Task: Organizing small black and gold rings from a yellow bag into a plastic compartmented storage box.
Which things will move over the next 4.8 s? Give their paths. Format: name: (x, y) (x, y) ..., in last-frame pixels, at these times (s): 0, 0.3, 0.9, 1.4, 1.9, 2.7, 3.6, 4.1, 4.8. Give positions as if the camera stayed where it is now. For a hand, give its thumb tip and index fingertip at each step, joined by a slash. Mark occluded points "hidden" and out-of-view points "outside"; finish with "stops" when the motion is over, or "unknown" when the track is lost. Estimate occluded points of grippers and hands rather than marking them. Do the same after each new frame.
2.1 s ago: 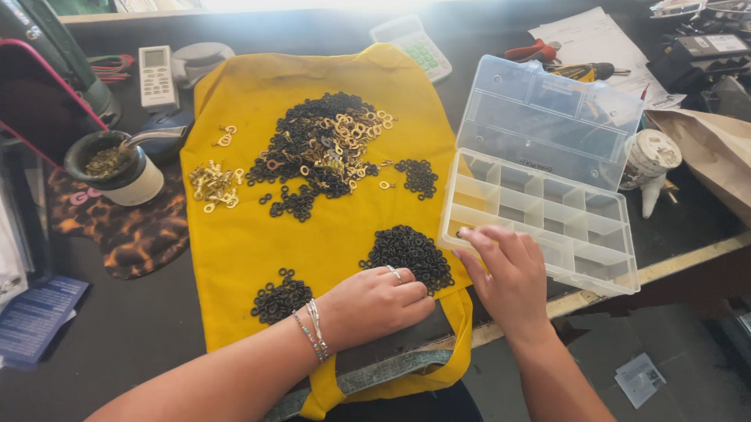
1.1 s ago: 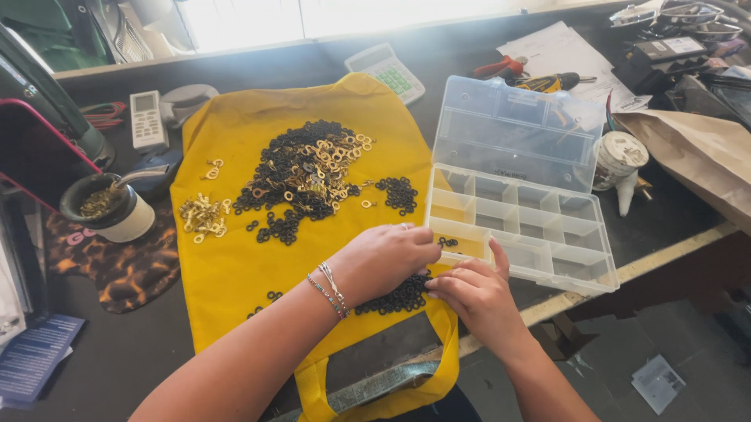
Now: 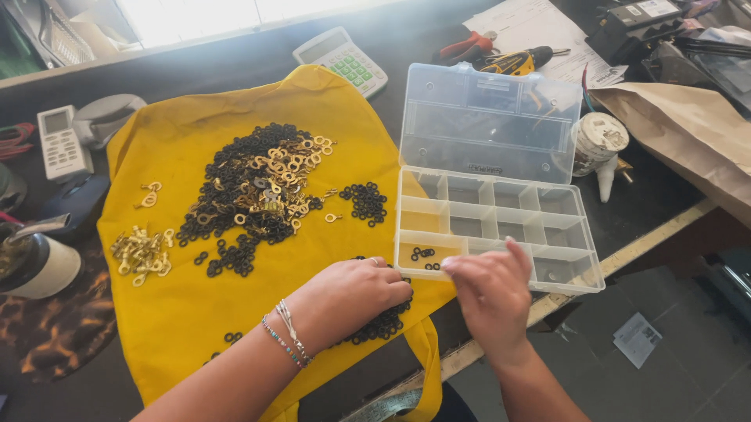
left hand: (385, 301)/(386, 305) (383, 294)/(392, 291) (396, 285)/(403, 284) (405, 267)/(418, 269) (393, 278)/(390, 288) (406, 270)/(413, 269) (392, 299)/(371, 287) (391, 290)/(376, 289) (399, 294)/(387, 284)
right hand: (448, 267)/(446, 268) (437, 272)/(436, 259) (403, 302)/(407, 303) (441, 262)/(447, 250) (417, 293)/(418, 287) (411, 293)/(414, 281) (403, 309)/(403, 295) (408, 311)/(408, 297) (445, 268)/(452, 260)

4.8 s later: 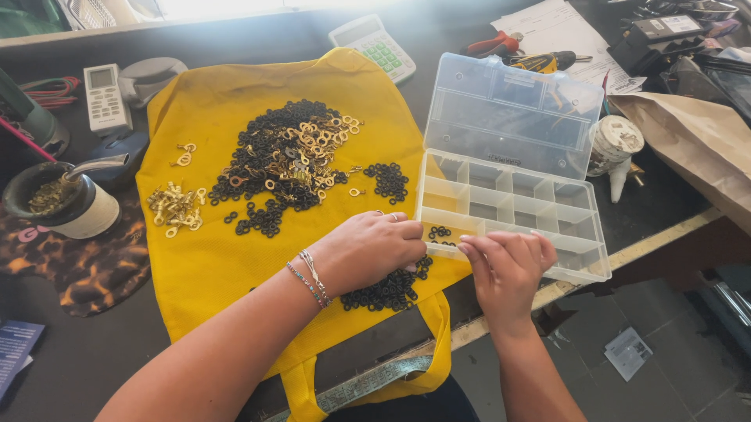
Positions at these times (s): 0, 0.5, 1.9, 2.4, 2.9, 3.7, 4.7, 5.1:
left hand: (417, 266)/(405, 256) (422, 233)/(422, 233) (405, 283)/(398, 273) (427, 236)/(424, 235) (411, 254)/(407, 263) (423, 247)/(420, 254) (396, 324)/(407, 304) (406, 301)/(398, 290)
right hand: (462, 246)/(469, 238) (423, 282)/(424, 272) (450, 262)/(453, 252) (424, 281)/(425, 272) (432, 274)/(433, 262) (432, 267)/(436, 258) (455, 261)/(457, 254) (461, 254)/(463, 247)

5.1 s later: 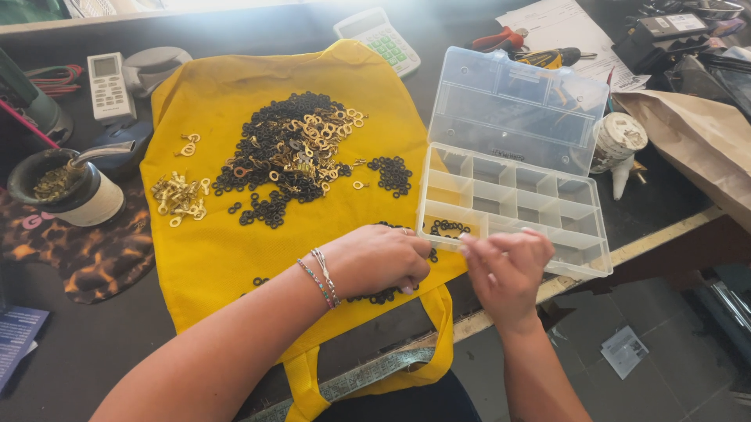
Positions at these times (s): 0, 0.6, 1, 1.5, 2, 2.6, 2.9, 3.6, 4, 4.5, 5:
left hand: (409, 294)/(402, 283) (438, 229)/(438, 232) (413, 247)/(410, 245) (404, 281)/(401, 273) (412, 264)/(407, 262) (442, 246)/(440, 245) (435, 249)/(426, 246) (422, 256)/(415, 256) (434, 223)/(424, 223) (426, 239)/(422, 236) (399, 297)/(399, 289)
right hand: (465, 248)/(468, 241) (413, 292)/(416, 281) (419, 282)/(427, 273) (440, 265)/(443, 259) (424, 280)/(427, 264) (440, 256)/(446, 249) (452, 246)/(457, 236) (425, 271)/(430, 261) (432, 268)/(434, 258) (456, 253)/(456, 245) (423, 277)/(424, 267)

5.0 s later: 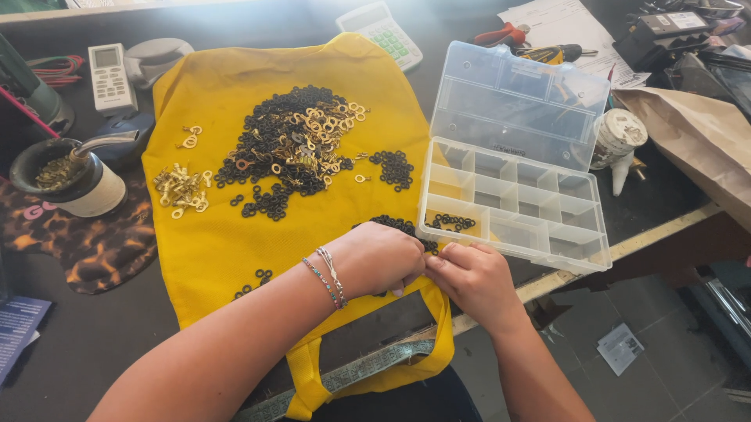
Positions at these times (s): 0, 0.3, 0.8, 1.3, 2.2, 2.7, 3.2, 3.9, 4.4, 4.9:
left hand: (400, 290)/(400, 282) (406, 280)/(404, 273) (448, 224)/(437, 224) (428, 234)/(424, 235) (432, 205)/(427, 209) (405, 226)/(425, 191) (399, 241)/(430, 198) (409, 231)/(432, 217) (433, 209)/(460, 197) (414, 249)/(414, 242)
right hand: (424, 271)/(425, 261) (427, 266)/(429, 257) (469, 231)/(472, 225) (451, 249)/(461, 251) (452, 248)/(460, 251) (450, 252)/(451, 247) (454, 249)/(458, 244) (451, 234)/(456, 225) (434, 257)/(433, 244) (474, 220)/(480, 215)

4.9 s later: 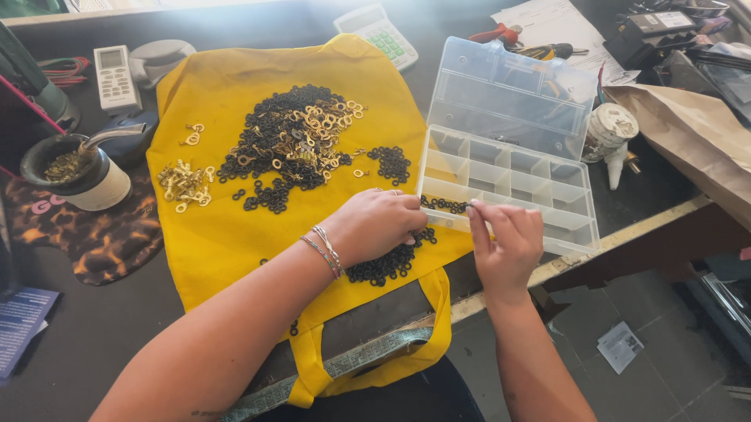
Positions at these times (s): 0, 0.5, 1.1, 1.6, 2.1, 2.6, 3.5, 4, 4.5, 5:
left hand: (411, 240)/(411, 233) (430, 213)/(422, 214) (418, 227)/(416, 221) (417, 231)/(409, 224) (427, 217)/(421, 219) (413, 232)/(410, 239) (413, 230)/(405, 222) (404, 239)/(395, 230) (410, 233)/(399, 232) (438, 208)/(442, 204)
right hand: (469, 209)/(474, 204) (431, 244)/(435, 232) (432, 239)/(438, 233) (443, 227)/(449, 220) (434, 244)/(436, 235) (453, 215)/(458, 200) (439, 231)/(446, 218) (455, 222)/(465, 212) (441, 231)/(456, 221) (430, 237)/(431, 230)

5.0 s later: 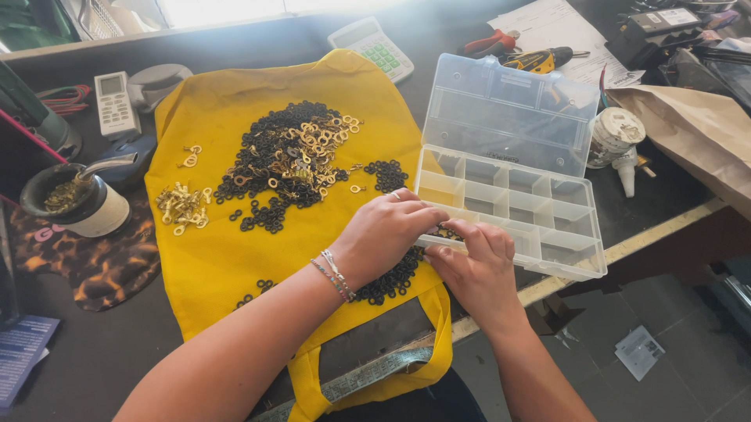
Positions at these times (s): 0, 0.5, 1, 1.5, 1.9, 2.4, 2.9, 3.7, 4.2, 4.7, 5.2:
clear plastic compartment box: (509, 168) (518, 155) (516, 156) (508, 161) stops
left hand: (435, 225)/(439, 221) (428, 242)/(418, 207) (440, 289)/(423, 237) (422, 283)/(414, 245) (409, 258)/(413, 247) (416, 253)/(417, 252) (422, 216)/(435, 214) (422, 226)/(425, 219) (410, 217)/(415, 212) (401, 241)/(393, 242) (403, 241)/(404, 236)
right hand: (429, 253)/(430, 246) (453, 232)/(450, 229) (456, 237)/(452, 232) (443, 247)/(440, 244) (438, 252)/(442, 247) (462, 224)/(462, 218) (432, 256)/(432, 247) (463, 225)/(466, 219) (425, 257)/(418, 239) (429, 258)/(423, 245) (459, 213)/(454, 205)

